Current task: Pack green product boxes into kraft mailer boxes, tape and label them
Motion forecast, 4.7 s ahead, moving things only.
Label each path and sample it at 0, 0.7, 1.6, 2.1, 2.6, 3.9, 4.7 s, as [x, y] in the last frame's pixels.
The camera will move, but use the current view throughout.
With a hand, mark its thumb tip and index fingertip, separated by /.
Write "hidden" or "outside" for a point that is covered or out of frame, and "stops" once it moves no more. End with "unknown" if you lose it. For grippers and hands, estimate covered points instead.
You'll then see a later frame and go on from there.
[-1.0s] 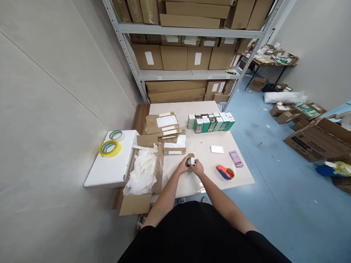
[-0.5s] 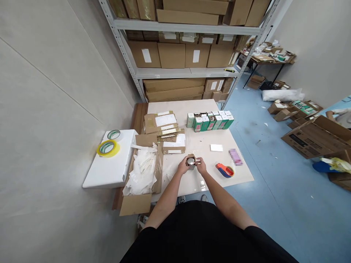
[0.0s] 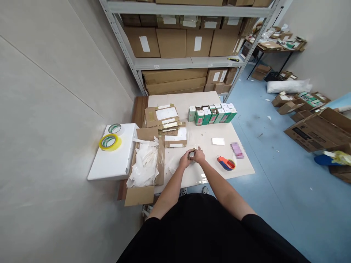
pink bottle with silver cap: [191, 155] [195, 139] [193, 138] [193, 137] [193, 137] [193, 141] [190, 146]
left hand: [193, 161]/[191, 150] [193, 163]/[188, 148] [196, 132]/[184, 117] [196, 132]/[182, 117] [196, 133]/[181, 117] [193, 132]/[190, 124] [190, 138]/[187, 134]
right hand: [191, 159]/[193, 154] [195, 131]/[200, 128] [193, 149]/[194, 131] [192, 149]/[200, 130] [191, 150]/[200, 130] [193, 152]/[199, 133] [196, 157]/[198, 152]

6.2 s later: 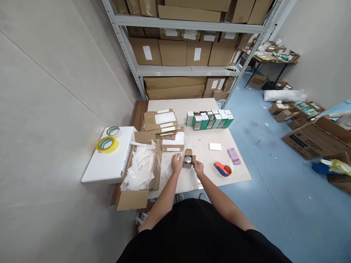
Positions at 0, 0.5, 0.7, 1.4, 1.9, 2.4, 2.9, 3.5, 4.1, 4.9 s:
green and white product box: [188, 161] [188, 161] [188, 161] [188, 161] [188, 160] [184, 150] stops
left hand: [183, 157]/[182, 154] [186, 158]/[186, 155] [186, 160]/[186, 155] [186, 164]/[188, 160] [186, 162]/[184, 156] [182, 152]/[180, 146] [180, 151]/[177, 146] [167, 136]/[164, 130] [151, 126]/[150, 123] [147, 122]/[147, 121]
right hand: [193, 159]/[192, 164] [191, 167]/[190, 160] [191, 166]/[191, 160] [191, 164]/[191, 162] [191, 161]/[192, 159] [185, 149]/[186, 148] [191, 152]/[190, 148] [182, 137]/[181, 130] [167, 125]/[166, 121] [171, 125]/[173, 121]

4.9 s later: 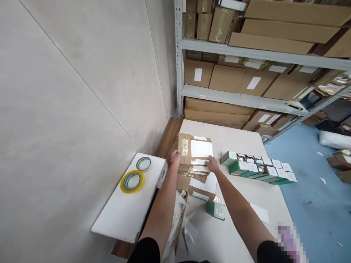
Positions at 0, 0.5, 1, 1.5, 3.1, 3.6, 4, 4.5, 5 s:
kraft mailer box: [195, 150] [213, 150] [251, 181] [255, 227] [247, 255] [247, 256] [248, 258] stops
left hand: [181, 153]/[181, 150] [193, 153]/[190, 145] [225, 182]/[222, 168] [237, 234]/[222, 211] [231, 259]/[219, 233] [234, 261]/[220, 232] [231, 257]/[221, 231] [238, 259]/[224, 226] [234, 236]/[230, 229]
right hand: [206, 161]/[209, 156] [237, 160]/[238, 157] [288, 203]/[286, 194] [297, 250]/[290, 233] unknown

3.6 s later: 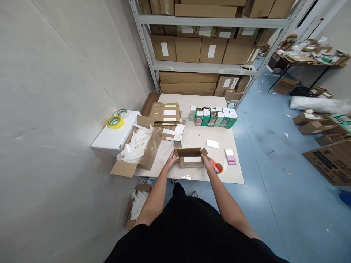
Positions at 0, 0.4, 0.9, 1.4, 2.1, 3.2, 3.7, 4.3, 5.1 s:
left hand: [179, 156]/[175, 149] [178, 156]/[175, 148] [185, 159]/[180, 148] [183, 149]/[183, 148] [182, 149]/[183, 148] [183, 153]/[181, 150] [188, 158]/[184, 154] [182, 156]/[179, 152] [184, 154]/[180, 152]
right hand: [203, 156]/[205, 157] [203, 159]/[205, 159] [202, 164]/[207, 161] [203, 165]/[206, 154] [201, 167]/[203, 158] [200, 161]/[205, 155] unknown

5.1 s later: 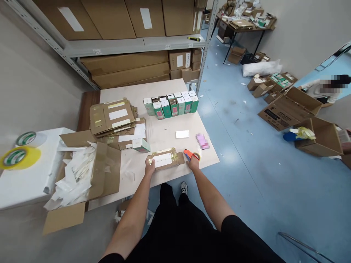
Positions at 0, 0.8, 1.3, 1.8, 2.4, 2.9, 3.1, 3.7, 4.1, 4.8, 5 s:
kraft mailer box: [166, 159] [166, 161] [162, 164] [160, 168] [160, 168] [160, 168] [160, 168] [160, 164] stops
orange and blue tape dispenser: [191, 156] [177, 152] [169, 159] [169, 160] [167, 160] [167, 159] [165, 160] [162, 160] [163, 160] [162, 159] [171, 158]
left hand: [153, 160]/[149, 158] [157, 160]/[152, 156] [153, 167]/[151, 154] [155, 171]/[162, 164] [154, 152]/[154, 151] [144, 157]/[144, 158] [146, 163]/[145, 165] [149, 165]/[149, 167] [153, 168]/[150, 167] [157, 170]/[154, 158] [157, 170]/[154, 158]
right hand: [188, 162]/[190, 158] [179, 158]/[179, 156] [168, 167]/[169, 163] [168, 166]/[168, 161] [170, 165]/[169, 161] [169, 158]/[170, 157] [166, 159]/[170, 158] [163, 159]/[168, 158] [163, 159]/[168, 157] [162, 161]/[169, 156] [171, 158]/[177, 155]

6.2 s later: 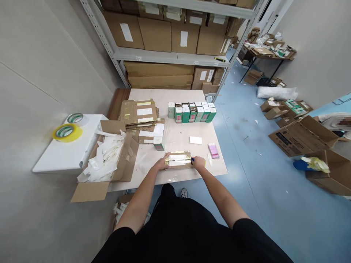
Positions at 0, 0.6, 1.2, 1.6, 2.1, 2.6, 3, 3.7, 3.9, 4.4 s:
kraft mailer box: [178, 160] [179, 159] [178, 160] [180, 159] [181, 158] [183, 157] [186, 157] [184, 163] [183, 160] [184, 160]
orange and blue tape dispenser: [194, 161] [204, 163] stops
left hand: [169, 169]/[169, 156] [170, 158]/[168, 153] [169, 159]/[166, 155] [167, 153]/[167, 153] [173, 166]/[168, 157] [174, 166]/[167, 156] [176, 158]/[177, 157] [177, 170]/[173, 154] [176, 167]/[174, 159] [176, 168]/[176, 166]
right hand: [193, 161]/[195, 161] [192, 158]/[192, 159] [187, 159]/[189, 158] [193, 152]/[194, 157] [191, 163]/[193, 158] [198, 156]/[198, 155] [197, 156]/[196, 153] [193, 167]/[196, 155] [191, 166]/[196, 153] [189, 162]/[193, 153]

